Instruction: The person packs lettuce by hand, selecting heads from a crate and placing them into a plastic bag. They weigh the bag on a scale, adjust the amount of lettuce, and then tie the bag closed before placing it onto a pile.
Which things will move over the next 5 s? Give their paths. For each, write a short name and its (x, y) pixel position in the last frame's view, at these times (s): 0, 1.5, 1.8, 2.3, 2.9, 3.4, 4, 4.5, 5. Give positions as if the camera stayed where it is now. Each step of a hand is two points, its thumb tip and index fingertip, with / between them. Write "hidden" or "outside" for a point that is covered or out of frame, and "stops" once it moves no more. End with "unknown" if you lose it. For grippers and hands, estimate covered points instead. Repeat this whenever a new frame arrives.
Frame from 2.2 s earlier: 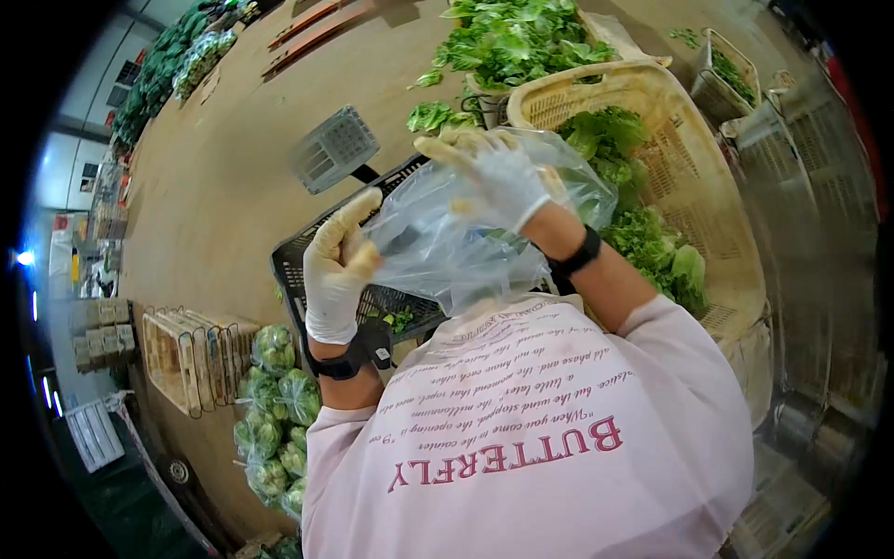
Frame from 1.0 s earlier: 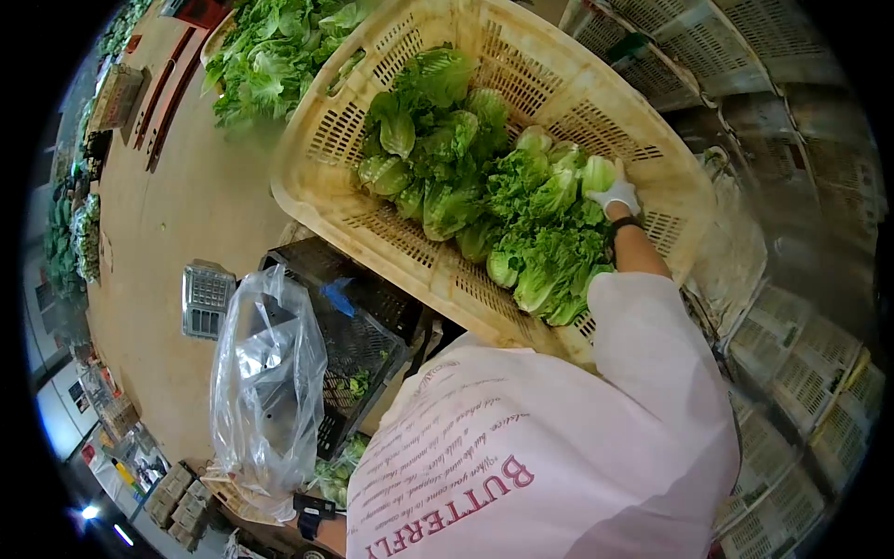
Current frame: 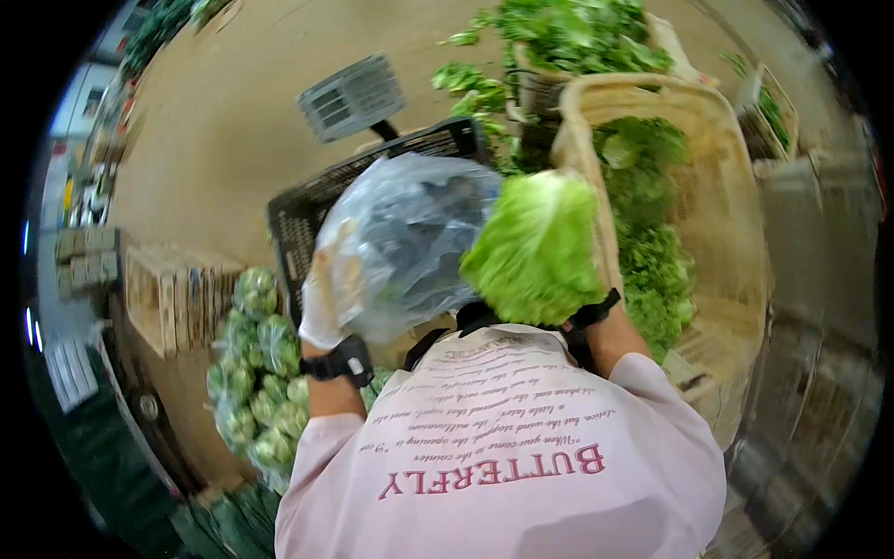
clear plastic bag: (405, 240) (404, 240) (411, 263) (410, 263) (422, 267) (434, 272) (453, 244) stops
green lettuce head: (538, 246) (432, 230) (441, 241) (450, 243) (449, 252) (453, 251) stops
green lettuce head: hidden hidden hidden hidden hidden hidden (627, 325) (622, 333) (669, 298)
left hand: (313, 251)/(343, 238) (346, 307)/(347, 298) (353, 314)/(366, 318) (361, 307)/(368, 306) (343, 287)/(347, 283) (367, 256)/(382, 267) (370, 235)/(385, 238) (372, 235)/(386, 239) (367, 239)/(379, 243)
right hand: (568, 242)/(538, 220) (443, 223)/(432, 238) (445, 224)/(432, 239) (453, 226)/(443, 242) (476, 206)/(471, 215) (648, 223)/(638, 213) (633, 314)/(635, 279) (627, 331)/(612, 322) (681, 309)/(681, 268)

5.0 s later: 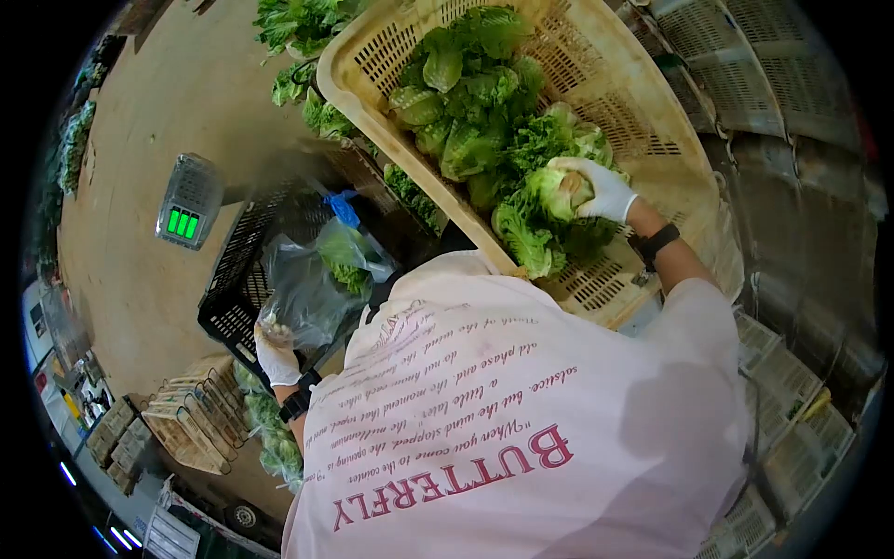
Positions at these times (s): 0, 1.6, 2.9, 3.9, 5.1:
clear plastic bag: (321, 282) (280, 342) (275, 352) (339, 290) (334, 273)
green lettuce head: (566, 200) (308, 234) (312, 291) (368, 246) (338, 255)
left hand: (256, 321)/(266, 318) (266, 363)/(228, 383) (269, 374)/(262, 367) (317, 270)/(320, 269) (334, 259)/(336, 259)
right hand: (580, 210)/(557, 164) (334, 240)/(316, 251) (329, 300)/(322, 310) (378, 249)/(368, 256) (356, 271)/(345, 268)

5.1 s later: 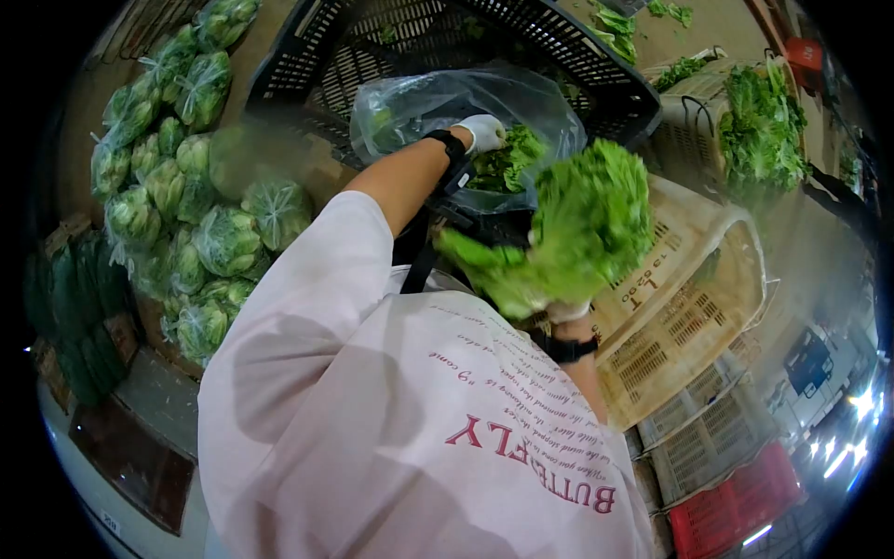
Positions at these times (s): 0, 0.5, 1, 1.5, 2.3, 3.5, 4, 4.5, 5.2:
clear plastic bag: (468, 133) (462, 120) (464, 121) (471, 133) (494, 137) (456, 116) (500, 109) (434, 104) (468, 121)
green lettuce head: (508, 158) (500, 155) (489, 152) (477, 148) (500, 161) (502, 113) stops
green lettuce head: (584, 224) (568, 136) (553, 138) (604, 199) hidden (604, 216) (469, 134) (415, 101) (420, 105)
left hand: (498, 141)/(491, 138) (472, 140)/(467, 136) (468, 127)/(464, 118) (444, 97)/(441, 88) (470, 122)/(461, 123) (398, 117)/(387, 119) (362, 96)/(360, 97) (304, 97)/(319, 98) (329, 94)/(348, 81)
right hand: (577, 257)/(558, 222) (583, 147)/(557, 138) (566, 147)/(537, 138) (618, 210)/(581, 178) unknown

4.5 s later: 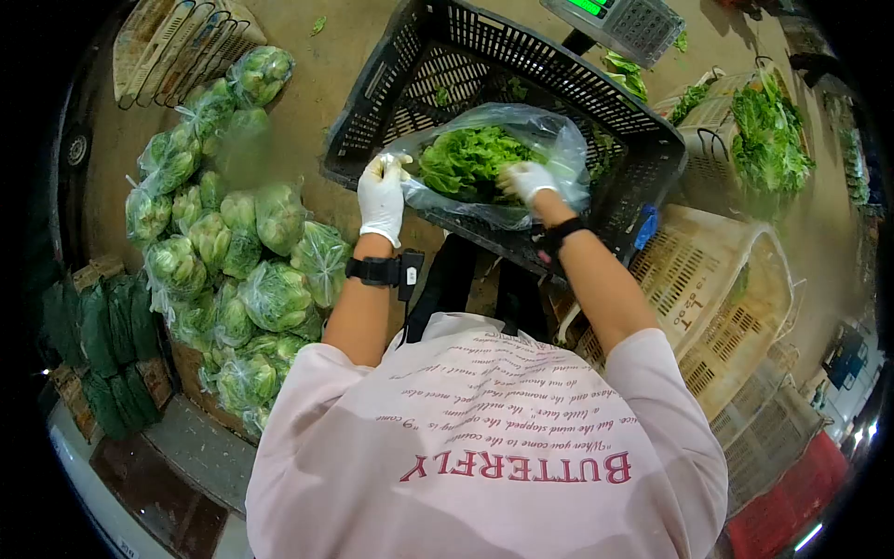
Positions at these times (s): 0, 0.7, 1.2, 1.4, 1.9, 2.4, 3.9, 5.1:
clear plastic bag: (492, 164) (524, 177) (526, 188) (526, 188) (526, 188) (526, 188) (543, 181) (557, 205)
green lettuce head: (472, 161) (483, 164) (490, 159) (490, 159) (490, 159) (490, 159) hidden hidden
loose lettuce leaf: hidden hidden (489, 159) (600, 214) (828, 307) hidden hidden hidden
green lettuce head: hidden hidden hidden hidden (697, 410) (614, 354) (535, 237) (516, 178)
left hand: (395, 156)/(409, 158) (428, 156)/(444, 145) (387, 150)/(403, 159) (469, 146)/(494, 171) (847, 288)/(843, 263) (713, 254)/(701, 249) (441, 166)/(456, 163) (448, 186)/(489, 151)
right hand: (500, 164)/(500, 174) (531, 178)/(535, 167) (506, 161)/(493, 143) (604, 235)/(583, 199) (820, 328)/(821, 312) (624, 377)/(631, 368) (567, 262)/(547, 184) (488, 206)/(469, 189)

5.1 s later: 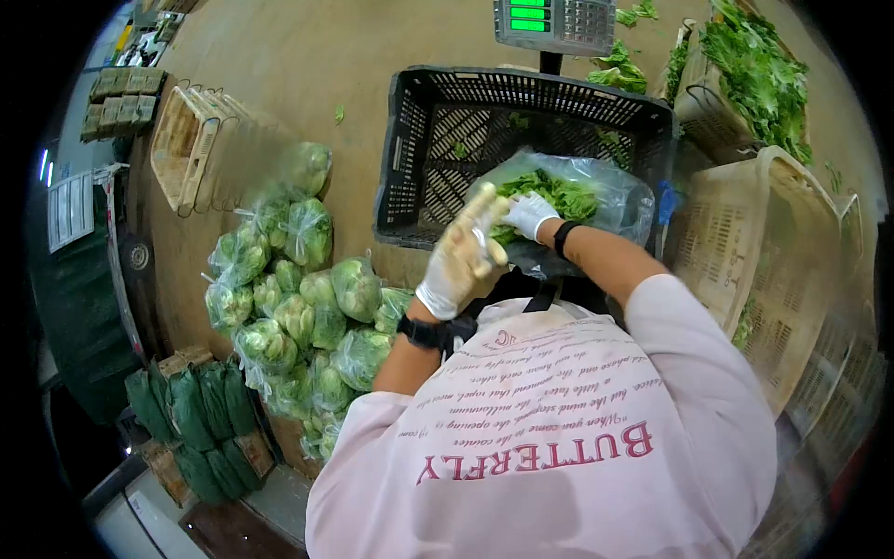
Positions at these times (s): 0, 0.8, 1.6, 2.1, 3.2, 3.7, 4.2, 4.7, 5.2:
clear plastic bag: (573, 207) (573, 207) (584, 207) (600, 207) (594, 208) (593, 205) (585, 206) (611, 217) (735, 250)
green lettuce head: (538, 200) (580, 235) (612, 207) (603, 226) (588, 225) (585, 220) (582, 213) (609, 217) (733, 264)
green lettuce head: (698, 293) (698, 293) (698, 293) (698, 293) (698, 293) (710, 275) (718, 280) (764, 292) (761, 282)
left hand: (450, 220)/(481, 185) (490, 167)/(469, 129) (658, 219)/(653, 183) (650, 222)/(647, 196) (634, 220)/(630, 196) (625, 229)/(622, 205) (611, 240)/(606, 215) (639, 230)/(638, 201) (778, 309)/(776, 211)
right hand: (520, 230)/(500, 221) (785, 343)/(783, 332) (746, 318)/(736, 327) (743, 330)/(744, 345) (765, 319)/(768, 318) (701, 265)/(697, 245) (715, 272)/(715, 267) (787, 301)/(791, 283) (824, 298)/(800, 272)

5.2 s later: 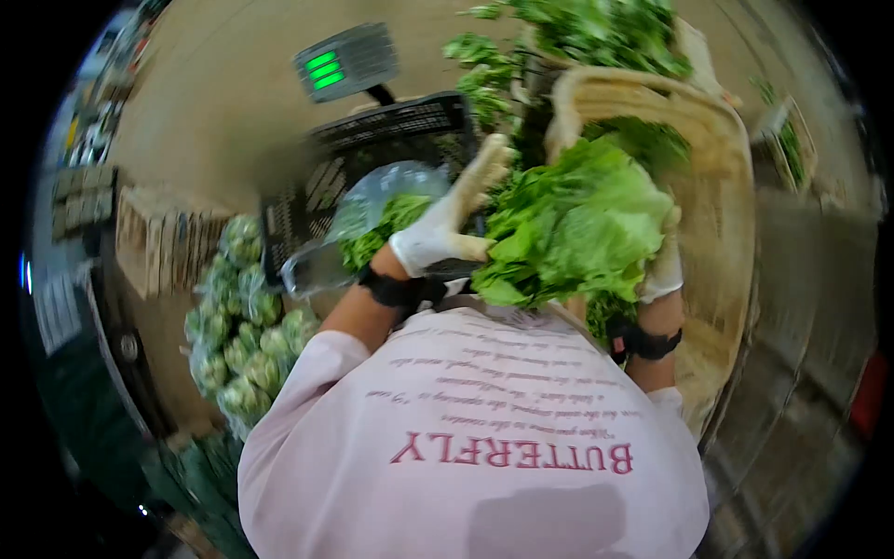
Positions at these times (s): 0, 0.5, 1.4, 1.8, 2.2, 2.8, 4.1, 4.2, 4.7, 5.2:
clear plastic bag: (377, 221) (350, 220) (375, 236) (375, 236) (374, 239) (390, 224) (399, 220) stops
green lettuce head: (577, 224) (336, 270) (375, 239) (352, 250) (352, 250) (389, 232) (348, 266) (348, 265) (346, 261) (319, 260)
green lettuce head: hidden hidden hidden hidden hidden hidden (587, 252) (593, 251) (620, 236) (618, 201)
left hand: (490, 253)/(494, 142) (304, 297)/(317, 278) (338, 235)/(350, 231) (302, 281)/(298, 273) (316, 268)/(299, 265) (391, 240)/(378, 219) (332, 271)/(312, 252) (332, 273)/(312, 254) (331, 272)/(312, 251) (300, 284)/(281, 259)
right hand: (675, 207)/(632, 190) (411, 213)/(417, 160) (441, 199)/(442, 195) (434, 250)/(459, 225) (406, 263)/(431, 254) (420, 233)/(416, 224) (570, 266)/(563, 248) (577, 265)/(568, 243) (647, 234)/(650, 206) (643, 267)/(678, 194)

